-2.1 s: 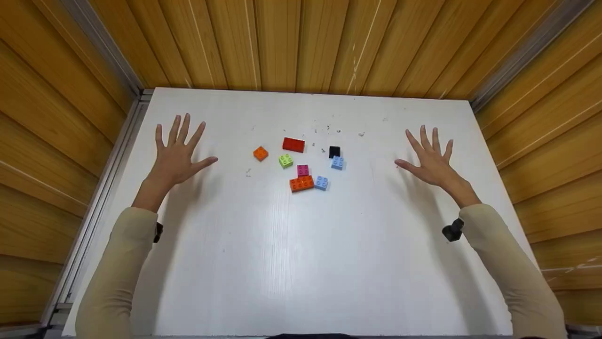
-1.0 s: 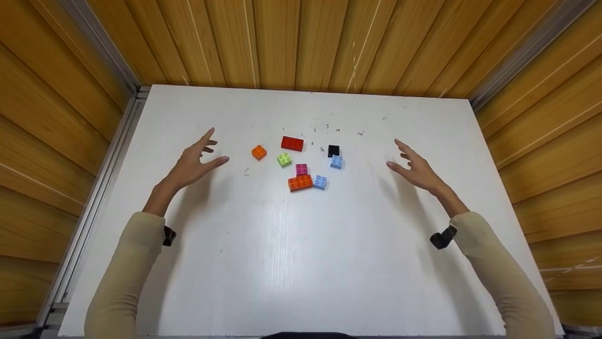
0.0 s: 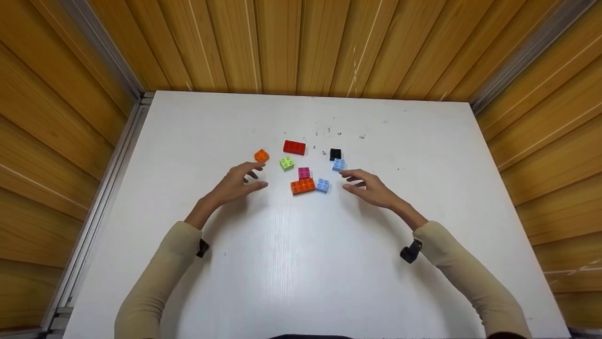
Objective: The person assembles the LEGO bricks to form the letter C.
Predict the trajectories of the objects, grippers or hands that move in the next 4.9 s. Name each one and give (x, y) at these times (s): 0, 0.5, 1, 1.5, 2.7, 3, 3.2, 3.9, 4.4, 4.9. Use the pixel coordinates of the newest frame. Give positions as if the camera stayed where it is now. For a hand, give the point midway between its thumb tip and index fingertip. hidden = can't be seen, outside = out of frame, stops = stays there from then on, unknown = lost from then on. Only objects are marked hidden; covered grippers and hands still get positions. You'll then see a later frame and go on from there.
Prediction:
left hand: (271, 177) (296, 188) (303, 191) (304, 193) (303, 193) (303, 193) (303, 193) (308, 195) stops
right hand: (347, 184) (322, 184) (313, 189) (315, 193) (327, 189) (328, 190) (328, 191) (333, 190) (330, 193) (326, 194)

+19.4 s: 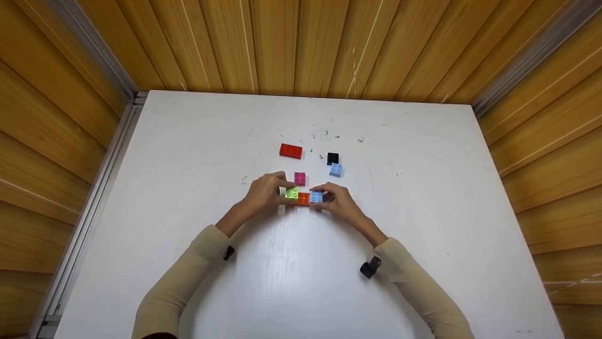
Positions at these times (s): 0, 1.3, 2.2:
magenta square brick: (300, 179) (300, 179) (289, 173)
left hand: (301, 196) (301, 174) (292, 175)

